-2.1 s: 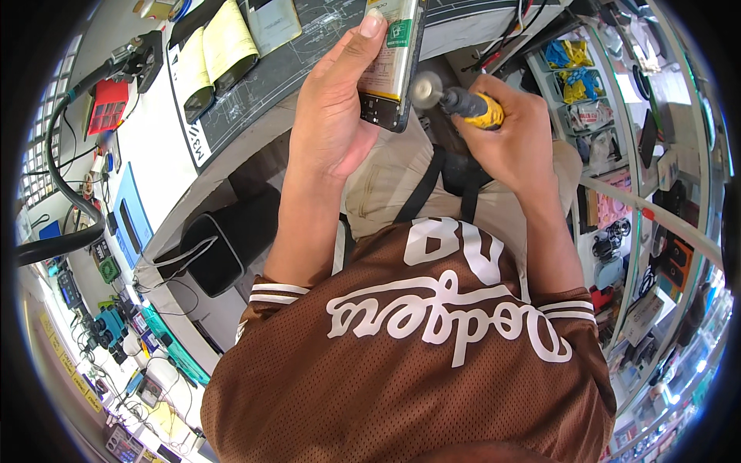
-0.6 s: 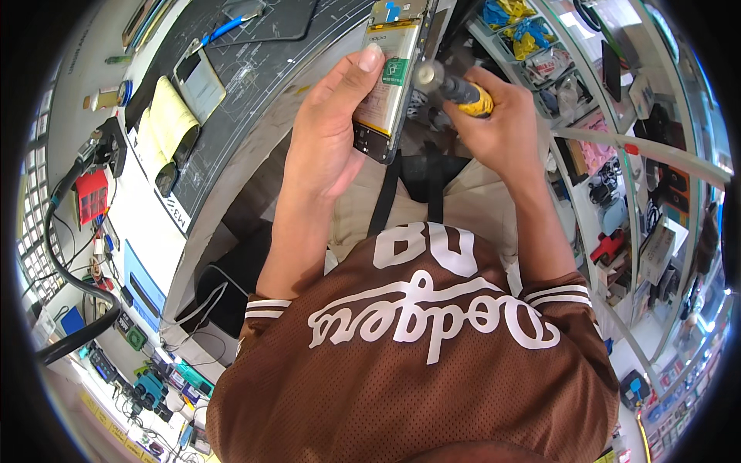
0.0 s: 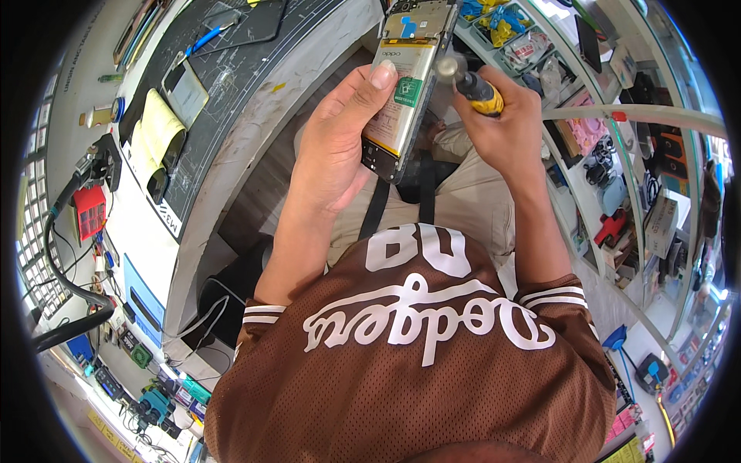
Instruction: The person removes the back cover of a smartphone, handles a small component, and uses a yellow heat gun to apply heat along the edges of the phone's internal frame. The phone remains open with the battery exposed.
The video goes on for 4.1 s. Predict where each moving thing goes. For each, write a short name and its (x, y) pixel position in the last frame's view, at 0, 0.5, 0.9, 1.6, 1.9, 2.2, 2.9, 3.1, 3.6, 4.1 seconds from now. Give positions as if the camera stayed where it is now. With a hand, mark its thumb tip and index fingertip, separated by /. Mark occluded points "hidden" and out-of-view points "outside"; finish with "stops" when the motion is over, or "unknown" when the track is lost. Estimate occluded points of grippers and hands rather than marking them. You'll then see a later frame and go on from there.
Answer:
open Oppo smartphone with exposed battery: (404, 81) (385, 94) (388, 101) (390, 102) (390, 102) (392, 104) (391, 103) (391, 104) (394, 105) (399, 109)
yellow and black handheld rotary tool: (480, 93) (470, 104) (476, 105) (486, 95) (487, 92) (488, 94) (489, 99) (481, 117) (497, 89) (489, 107)
left hand: (376, 62)/(406, 76) (357, 65)/(392, 88) (358, 74)/(394, 94) (360, 72)/(395, 100) (361, 72)/(394, 98) (365, 72)/(394, 97) (364, 77)/(395, 95) (365, 76)/(397, 97) (367, 71)/(399, 98) (374, 84)/(402, 94)
right hand: (452, 103)/(470, 98) (452, 102)/(466, 102) (458, 104)/(468, 102) (466, 100)/(478, 100) (468, 98)/(481, 97) (468, 100)/(482, 98) (466, 106)/(483, 101) (463, 117)/(479, 110) (475, 99)/(489, 100) (468, 104)/(483, 98)

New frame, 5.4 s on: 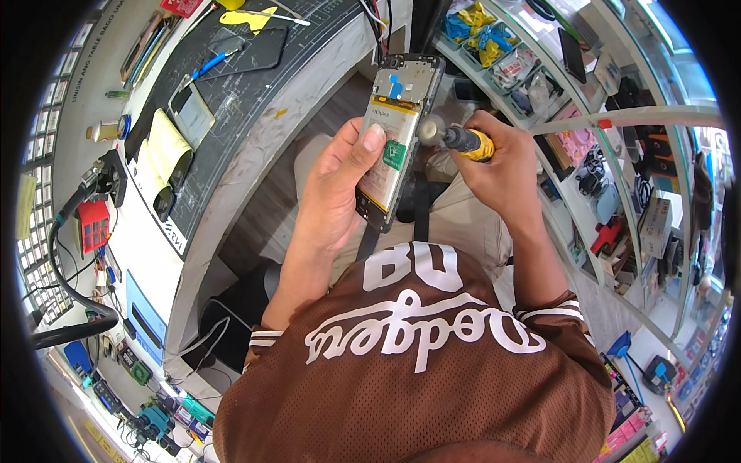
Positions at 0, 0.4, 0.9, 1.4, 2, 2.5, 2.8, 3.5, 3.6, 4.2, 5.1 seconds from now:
open Oppo smartphone with exposed battery: (394, 139) (386, 134) (391, 137) (386, 134) (370, 114) (360, 109) (362, 107) (372, 109) (373, 110) (378, 110) (390, 121)
yellow and black handheld rotary tool: (468, 141) (464, 151) (474, 136) (450, 187) (453, 180) (459, 180) (463, 172) (468, 159) (469, 153) (467, 156) (476, 134)
left hand: (370, 129)/(392, 127) (363, 114)/(390, 128) (364, 112)/(394, 129) (359, 108)/(394, 125) (339, 97)/(381, 112) (327, 104)/(367, 93) (325, 104)/(363, 78) (339, 100)/(370, 93) (339, 105)/(371, 96) (349, 105)/(383, 104) (365, 108)/(392, 111)
right hand: (461, 139)/(475, 136) (453, 144)/(468, 147) (456, 139)/(469, 138) (437, 181)/(448, 170) (432, 176)/(449, 178) (439, 165)/(460, 172) (441, 159)/(463, 165) (446, 148)/(464, 153) (448, 144)/(465, 148) (448, 146)/(465, 146) (453, 139)/(469, 138)

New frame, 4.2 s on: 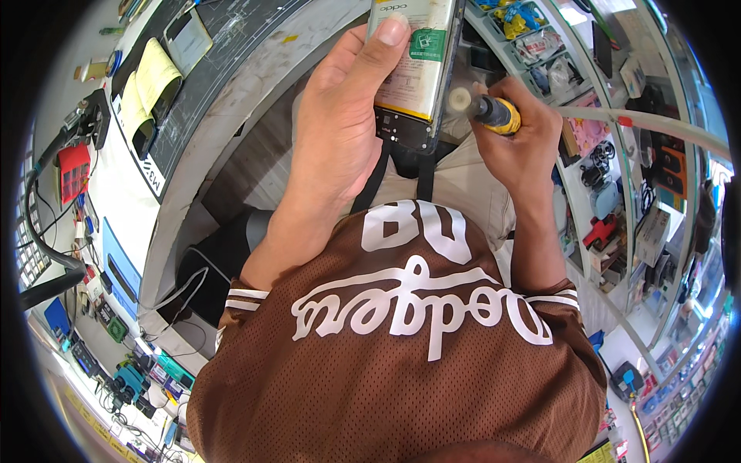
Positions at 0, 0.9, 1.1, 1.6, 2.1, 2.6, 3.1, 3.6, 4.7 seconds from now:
open Oppo smartphone with exposed battery: (416, 36) (429, 50) (429, 51) (433, 59) (437, 66) (433, 65) (421, 64) (382, 95) (396, 112)
yellow and black handheld rotary tool: (494, 113) (508, 92) (503, 108) (514, 93) (524, 82) (517, 118) (523, 121) (488, 115) (513, 115)
left hand: (385, 21)/(420, 33) (406, 26)/(428, 43) (407, 30)/(429, 45) (408, 35)/(434, 46) (418, 44)/(440, 54) (421, 46)/(416, 39) (383, 37)/(418, 56) (415, 155)/(385, 70) (434, 169)/(397, 73)
right hand: (475, 99)/(494, 103) (482, 93)/(500, 95) (481, 98)/(498, 100) (485, 88)/(503, 93) (498, 82)/(514, 84) (495, 92)/(512, 100) (491, 94)/(513, 113) (459, 103)/(479, 109) (483, 94)/(505, 104)

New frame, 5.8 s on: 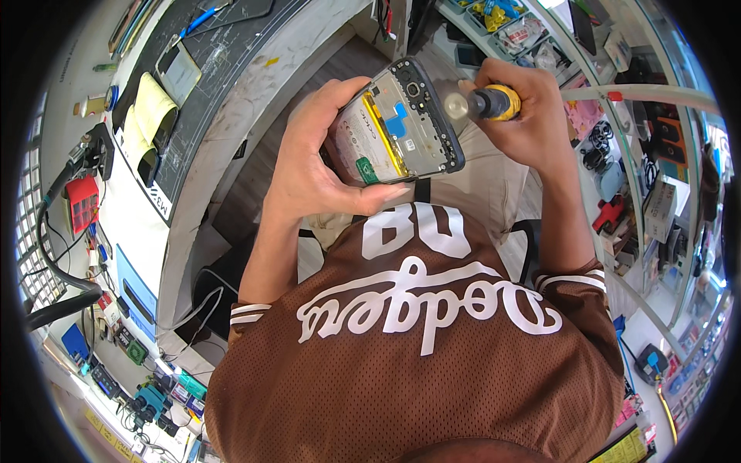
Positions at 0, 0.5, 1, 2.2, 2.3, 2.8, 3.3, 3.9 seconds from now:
open Oppo smartphone with exposed battery: (376, 137) (376, 135) (380, 134) (374, 111) (374, 111) (378, 111) (383, 121) (354, 82)
yellow and black handheld rotary tool: (491, 103) (486, 77) (479, 68) (491, 131) (498, 125) (504, 122) (537, 94) (504, 103)
left hand: (393, 189)/(376, 83) (394, 189)/(376, 80) (395, 188)/(377, 84) (398, 167)/(366, 62) (397, 166)/(364, 60) (400, 168)/(368, 61) (395, 164)/(379, 68) (250, 130)/(301, 82)
right hand: (466, 99)/(488, 96) (466, 84)/(484, 80) (457, 72)/(476, 71) (466, 106)/(489, 118) (466, 105)/(490, 115) (473, 103)/(495, 115) (469, 112)/(473, 119) (427, 96)/(433, 108)

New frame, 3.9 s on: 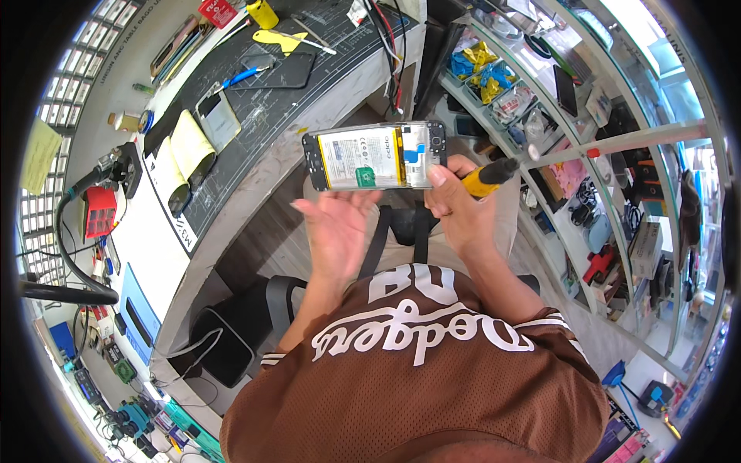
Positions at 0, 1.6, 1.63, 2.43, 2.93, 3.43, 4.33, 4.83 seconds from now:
open Oppo smartphone with exposed battery: (373, 157) (370, 162) (370, 162) (375, 160) (375, 165) (377, 165) (383, 166) (388, 175)
yellow and black handheld rotary tool: (489, 177) (444, 172) (446, 172) (450, 177) (452, 173) (454, 176) (471, 178) (466, 159)
left hand: (286, 187)/(328, 151) (345, 116)/(386, 113) (347, 115)/(388, 111) (349, 109)/(395, 106) (350, 110)/(397, 105) (356, 112)/(399, 110) (363, 106)/(388, 99) (372, 121)/(396, 119)
right hand: (429, 173)/(433, 182) (427, 186)/(436, 174) (427, 184)/(436, 172) (433, 181)/(444, 172) (429, 183)/(441, 172) (434, 187)/(445, 176) (448, 167)/(465, 170) (445, 167)/(459, 163)

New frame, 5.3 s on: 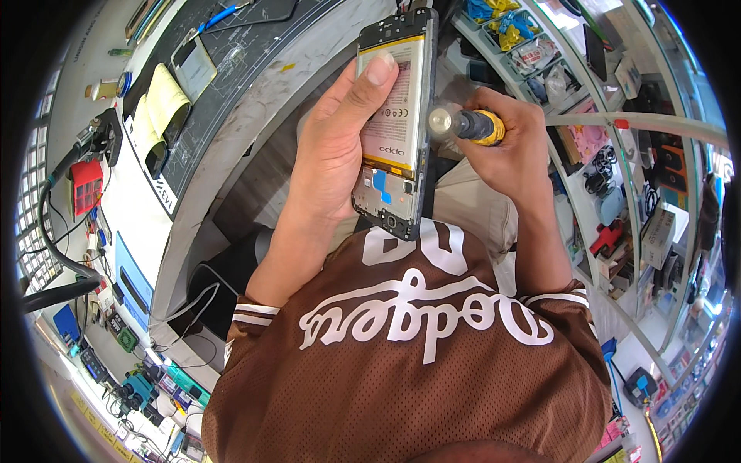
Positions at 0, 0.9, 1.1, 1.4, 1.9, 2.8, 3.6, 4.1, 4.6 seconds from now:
open Oppo smartphone with exposed battery: (394, 122) (394, 124) (395, 122) (396, 124) (396, 125) (342, 114) (372, 121) (382, 126) (394, 134)
yellow and black handheld rotary tool: (477, 126) (486, 142) (480, 144) (484, 138) (483, 132) (526, 97) (470, 119) (478, 124) (482, 113)
left hand: (367, 41)/(418, 80) (365, 42)/(419, 61) (367, 41)/(420, 58) (370, 40)/(420, 62) (369, 39)/(425, 79) (310, 67)/(354, 69) (340, 43)/(395, 73) (350, 41)/(407, 77) (369, 45)/(422, 84)
right hand: (450, 123)/(464, 112) (456, 151)/(473, 138) (449, 148)/(467, 140) (457, 149)/(473, 132) (453, 140)/(466, 126) (503, 144)/(510, 50) (442, 129)/(459, 123) (448, 133)/(465, 127) (453, 125)/(469, 120)

